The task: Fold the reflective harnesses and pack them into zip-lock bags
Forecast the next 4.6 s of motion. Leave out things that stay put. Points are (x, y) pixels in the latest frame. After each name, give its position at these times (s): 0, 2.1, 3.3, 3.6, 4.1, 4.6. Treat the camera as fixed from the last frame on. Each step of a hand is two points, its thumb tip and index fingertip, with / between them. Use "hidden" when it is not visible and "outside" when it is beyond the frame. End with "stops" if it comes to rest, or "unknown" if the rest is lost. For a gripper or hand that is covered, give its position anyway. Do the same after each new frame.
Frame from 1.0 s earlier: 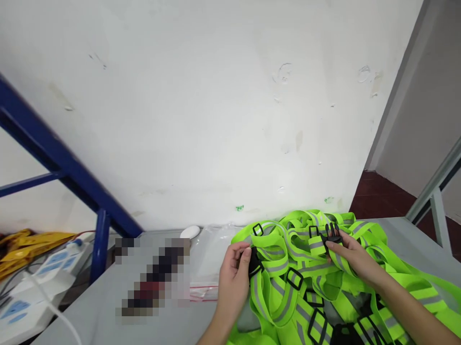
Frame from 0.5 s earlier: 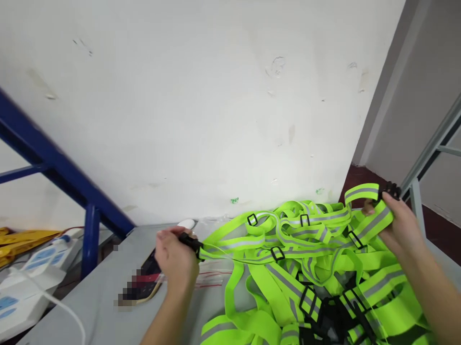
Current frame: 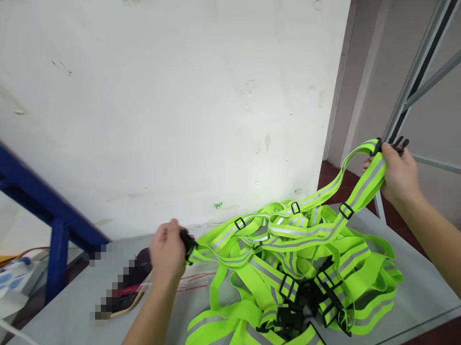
neon green reflective harness: (281, 232) (261, 253) (234, 238) (261, 239) (264, 257) (268, 255)
left hand: (181, 217)/(182, 229) (214, 174)/(208, 174) (131, 189)/(124, 191) (226, 199)/(214, 201) (266, 246)/(259, 230) (268, 247)/(263, 231)
right hand: (381, 144)/(386, 146) (312, 186)/(321, 190) (315, 178)/(313, 181) (306, 193)/(311, 187) (288, 236)/(285, 239) (284, 242)/(277, 241)

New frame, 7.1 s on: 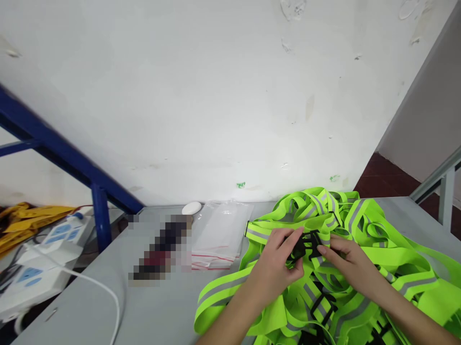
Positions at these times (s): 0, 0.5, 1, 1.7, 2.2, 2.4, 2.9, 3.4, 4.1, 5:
neon green reflective harness: (306, 254) (308, 258) (304, 260) (315, 272) (315, 293) (345, 299) (282, 296) (284, 272) (300, 247) (289, 279)
left hand: (296, 257)/(307, 229) (296, 265)/(314, 234) (284, 241)/(283, 238) (192, 239)/(190, 233) (174, 197)/(170, 215) (226, 211)/(186, 208) (240, 152)/(228, 177) (240, 204)/(231, 211) (227, 208)/(242, 191) (254, 232)/(255, 231)
right hand: (319, 245)/(334, 262) (313, 252)/(336, 263) (324, 236)/(332, 251) (381, 216)/(363, 220) (386, 271)/(394, 258) (460, 271)/(457, 258) (334, 258)/(338, 244) (316, 217)/(315, 214) (381, 202)/(365, 196) (363, 304)/(347, 268)

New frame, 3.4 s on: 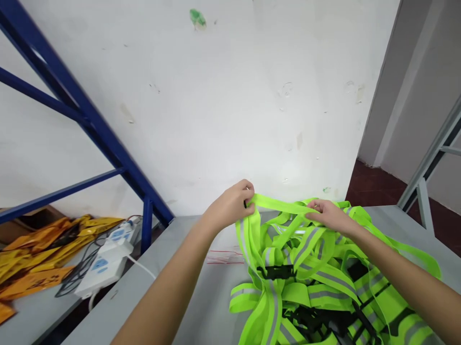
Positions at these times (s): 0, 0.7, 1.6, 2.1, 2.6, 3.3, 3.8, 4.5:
neon green reflective harness: (282, 251) (293, 235) (285, 254) (284, 258) (280, 245) (310, 194) (338, 169) (311, 173)
left hand: (252, 205)/(247, 208) (244, 207)/(253, 197) (261, 222)/(262, 224) (241, 253)/(242, 246) (224, 249)/(215, 243) (260, 151)/(242, 151) (247, 76)/(236, 69) (257, 133)/(238, 122)
right hand: (305, 214)/(306, 214) (351, 202)/(341, 199) (334, 267)/(327, 248) (334, 270)/(322, 250) (348, 223)/(353, 228) (391, 149)/(406, 141) outside (402, 122)/(407, 118)

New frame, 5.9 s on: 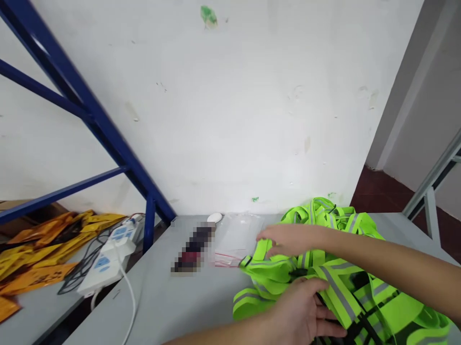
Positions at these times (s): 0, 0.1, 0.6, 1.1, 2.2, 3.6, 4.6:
neon green reflective harness: (303, 264) (303, 259) (322, 264) (328, 247) (348, 243) (336, 313) (314, 272)
left hand: (328, 278)/(338, 288) (326, 277)/(340, 296) (303, 286)/(302, 259) (280, 264)/(275, 268) (262, 236)/(281, 240) (284, 283)/(276, 267) (293, 249)/(286, 228)
right hand: (267, 257)/(257, 244) (284, 273)/(277, 260) (363, 268)/(343, 261) (385, 219)/(372, 222) (440, 230)/(423, 236) (399, 273)/(378, 269) (316, 273)/(319, 262)

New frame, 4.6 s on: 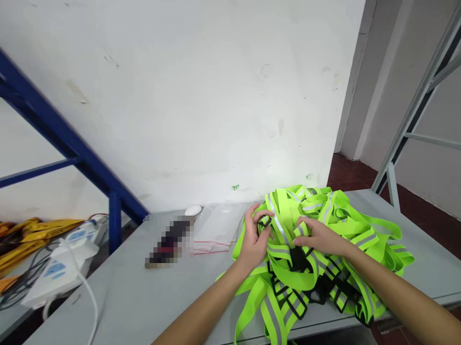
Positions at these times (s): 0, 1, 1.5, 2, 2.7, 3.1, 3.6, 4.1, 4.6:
neon green reflective harness: (290, 241) (293, 242) (298, 246) (307, 247) (308, 261) (306, 262) (298, 219) (288, 193) (261, 252)
left hand: (269, 224)/(261, 206) (258, 225)/(250, 212) (261, 244)/(264, 236) (297, 264)/(302, 248) (310, 301)/(309, 270) (296, 283)/(305, 271) (253, 225)/(280, 207) (228, 173)/(248, 167) (213, 230)/(224, 214)
right hand: (291, 241)/(296, 234) (320, 251)/(321, 226) (331, 271)/(323, 245) (343, 265)/(343, 256) (332, 278)/(318, 266) (337, 286)/(323, 269) (352, 232)/(323, 221) (341, 197)/(316, 185) (301, 284)/(293, 293)

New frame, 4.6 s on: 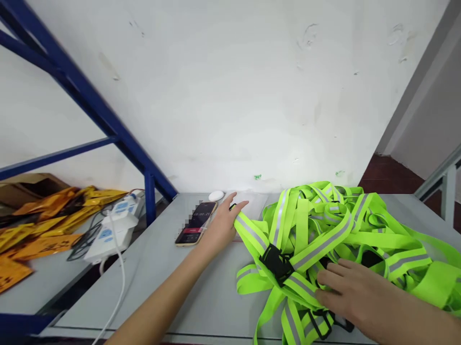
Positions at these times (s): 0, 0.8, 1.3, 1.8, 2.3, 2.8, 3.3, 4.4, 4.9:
neon green reflective harness: (287, 251) (267, 255) (268, 252) (274, 249) (283, 225) (287, 229) (303, 227) (313, 220) (318, 248)
left hand: (236, 218)/(247, 203) (224, 259)/(218, 233) (260, 295)/(266, 275) (262, 273)/(268, 265) (262, 234)/(275, 252) (262, 210)/(251, 209) (291, 231)/(296, 210) (306, 233)/(294, 211) (308, 291)/(312, 225)
right hand: (334, 298)/(324, 307) (261, 281)/(276, 274) (268, 275)/(273, 277) (277, 278)/(263, 263) (305, 224)/(288, 220) (321, 244)/(297, 246) (320, 248)/(304, 238) (318, 224)/(320, 196) (322, 238)/(323, 227)

